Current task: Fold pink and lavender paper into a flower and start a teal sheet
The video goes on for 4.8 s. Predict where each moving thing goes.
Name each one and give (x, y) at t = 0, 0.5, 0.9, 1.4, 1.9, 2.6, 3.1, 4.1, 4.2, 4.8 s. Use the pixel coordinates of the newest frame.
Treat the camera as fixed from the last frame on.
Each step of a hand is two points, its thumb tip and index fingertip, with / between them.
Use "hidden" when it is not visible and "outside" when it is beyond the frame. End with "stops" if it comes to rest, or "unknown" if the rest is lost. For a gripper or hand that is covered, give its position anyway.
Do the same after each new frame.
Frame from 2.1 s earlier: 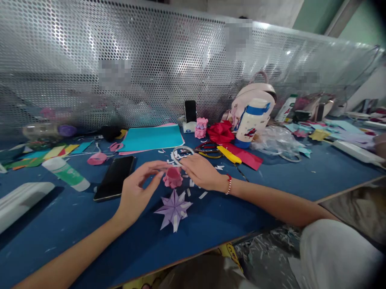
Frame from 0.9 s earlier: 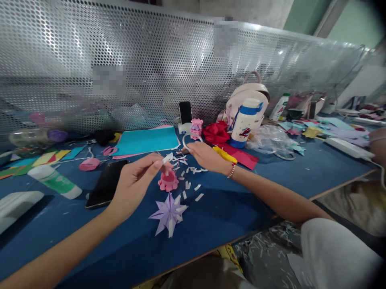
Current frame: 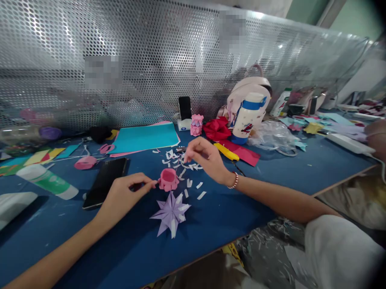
lavender paper star flower: (172, 212) (173, 214) (173, 214) (174, 216) (173, 217) (173, 217) (173, 215) (170, 214) (169, 214) (162, 216)
short white tape strip: (183, 158) (177, 177) (175, 177) (169, 180) (172, 204) hidden hidden hidden hidden hidden
left hand: (157, 182)/(156, 187) (169, 199)/(169, 199) (171, 199)/(172, 200) (174, 200)/(171, 202) (169, 200)/(170, 204) (170, 199)/(172, 203) (169, 202)/(170, 201) (170, 200)/(167, 201) (168, 199)/(166, 199) (168, 192)/(161, 200)
right hand: (185, 156)/(185, 155) (174, 198)/(165, 175) (175, 200)/(163, 178) (172, 188)/(169, 182) (170, 202)/(171, 199) (170, 201)/(174, 197) (170, 196)/(172, 195) (172, 191)/(162, 188) (172, 190)/(162, 186) (180, 173)/(172, 172)

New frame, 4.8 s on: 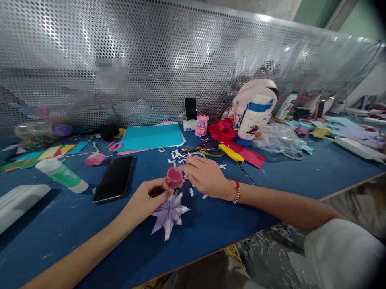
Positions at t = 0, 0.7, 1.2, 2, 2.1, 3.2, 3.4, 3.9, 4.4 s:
lavender paper star flower: (169, 213) (183, 205) (177, 206) (182, 203) stops
thin white tape roll: (196, 157) (195, 160) (195, 159) (180, 157) (179, 159) (177, 173) (177, 173) (176, 171) (181, 165)
left hand: (175, 189)/(167, 198) (175, 189)/(179, 189) (175, 188)/(177, 191) (169, 182)/(175, 175) (167, 180)/(172, 170) (169, 184)/(168, 174) (169, 182)/(166, 174) (168, 182)/(166, 183) (169, 186)/(175, 172)
right hand: (186, 171)/(178, 171) (196, 165)/(196, 165) (196, 165)/(196, 165) (189, 162)/(187, 159) (188, 164)/(185, 161) (183, 190)/(174, 188) (186, 186)/(173, 187) (187, 184)/(173, 185) (185, 182)/(173, 179)

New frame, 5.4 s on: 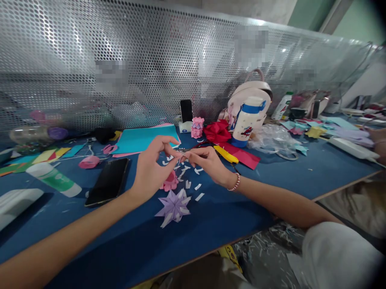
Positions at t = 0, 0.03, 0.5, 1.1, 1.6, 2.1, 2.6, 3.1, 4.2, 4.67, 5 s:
lavender paper star flower: (174, 206) (174, 206) (174, 206) (174, 206) (174, 206) (174, 206) (177, 208) (181, 220) (178, 220) stops
thin white tape roll: (185, 154) (185, 154) (189, 163) (198, 153) (198, 157) (199, 162) stops
short white tape strip: hidden hidden (186, 152) (168, 177) (171, 168) (191, 148) (184, 176) (178, 198) hidden hidden hidden
left hand: (179, 155)/(178, 145) (178, 154)/(179, 146) (181, 156)/(182, 155) (161, 183)/(156, 167) (165, 176)/(160, 159) (158, 184)/(160, 180) (170, 196)/(172, 197) (174, 205)/(175, 203) (172, 200)/(174, 201) (171, 202)/(176, 188) (170, 202)/(174, 184)
right hand: (185, 154)/(184, 165) (186, 152)/(185, 165) (191, 147)/(191, 162) (199, 158)/(193, 158) (174, 164)/(180, 170) (193, 146)/(197, 154) (175, 192)/(173, 191) (176, 192)/(172, 190) (176, 205)/(175, 202) stops

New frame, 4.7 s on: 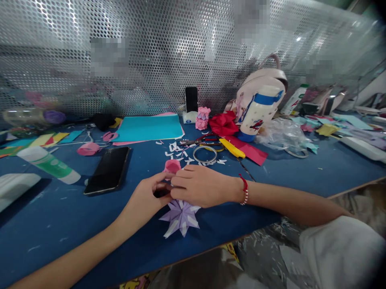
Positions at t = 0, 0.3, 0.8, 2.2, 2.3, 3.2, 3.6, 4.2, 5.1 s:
lavender paper star flower: (182, 214) (181, 214) (179, 213) (176, 207) (176, 209) (184, 204) (181, 207) (183, 215) (183, 215)
thin white tape roll: (205, 155) (205, 155) (205, 155) (205, 155) (205, 155) (195, 145) (187, 144) (182, 149) (186, 143)
left hand: (174, 195)/(180, 180) (173, 195)/(177, 176) (175, 196)/(177, 177) (172, 192)/(171, 178) (175, 190)/(174, 184) (175, 188)/(178, 190) (175, 194)/(176, 192) (174, 187)/(184, 179) unknown
right hand: (178, 196)/(177, 195) (176, 197)/(178, 195) (176, 198)/(176, 192) (177, 181)/(173, 179) (176, 187)/(177, 185) (199, 148)/(198, 147) (194, 149)/(189, 145) (188, 155)/(183, 151) (192, 149)/(187, 144)

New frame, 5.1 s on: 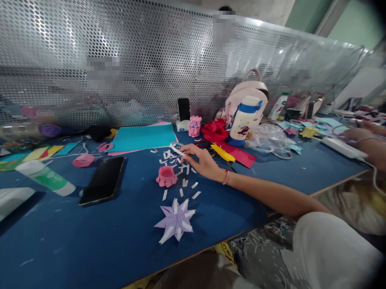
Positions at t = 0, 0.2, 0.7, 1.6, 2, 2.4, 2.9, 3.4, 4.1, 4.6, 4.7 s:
thin white tape roll: (177, 150) (176, 150) (175, 154) (176, 155) (177, 154) (176, 160) (176, 162) (189, 140) (197, 157) stops
short white tape strip: hidden hidden hidden hidden hidden hidden hidden (190, 193) (175, 159) (179, 168) (178, 170)
right hand: (183, 156)/(179, 152) (183, 156)/(179, 152) (179, 163)/(175, 157) (180, 166)/(177, 157) (181, 162)/(178, 160) (177, 168)/(176, 169) (178, 161)/(181, 168) (194, 134)/(193, 141) (183, 156)/(185, 158) (182, 160)/(184, 163) (180, 165)/(182, 168)

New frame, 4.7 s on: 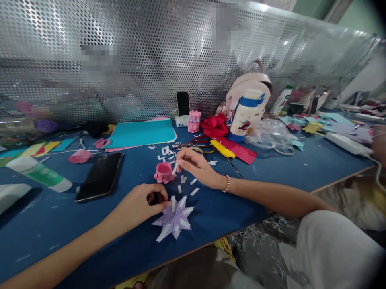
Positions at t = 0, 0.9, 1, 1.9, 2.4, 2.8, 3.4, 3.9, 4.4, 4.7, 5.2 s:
lavender paper star flower: (174, 217) (180, 203) (183, 201) (179, 202) (183, 201) (180, 203) (177, 208) (177, 207) (177, 207) (177, 207) (175, 203)
short white tape strip: (176, 167) (176, 167) (175, 168) (176, 181) (176, 181) (177, 188) (174, 196) (173, 197) (175, 198) hidden hidden
left hand: (172, 203)/(166, 206) (176, 188)/(175, 180) (177, 188)/(175, 178) (174, 190)/(173, 192) (174, 191)/(174, 191) (173, 189)/(175, 189) (170, 192)/(170, 196) (171, 190)/(170, 197) (168, 189)/(167, 199) (169, 188)/(167, 199) (171, 192)/(171, 193)
right hand: (178, 161)/(180, 165) (179, 164)/(180, 166) (178, 164)/(180, 167) (176, 177)/(165, 171) (177, 174)/(167, 169) (174, 178)/(178, 182) (170, 190)/(172, 191) (172, 192)/(173, 189) (173, 196)/(174, 188) (171, 194)/(174, 188) (172, 192)/(168, 184)

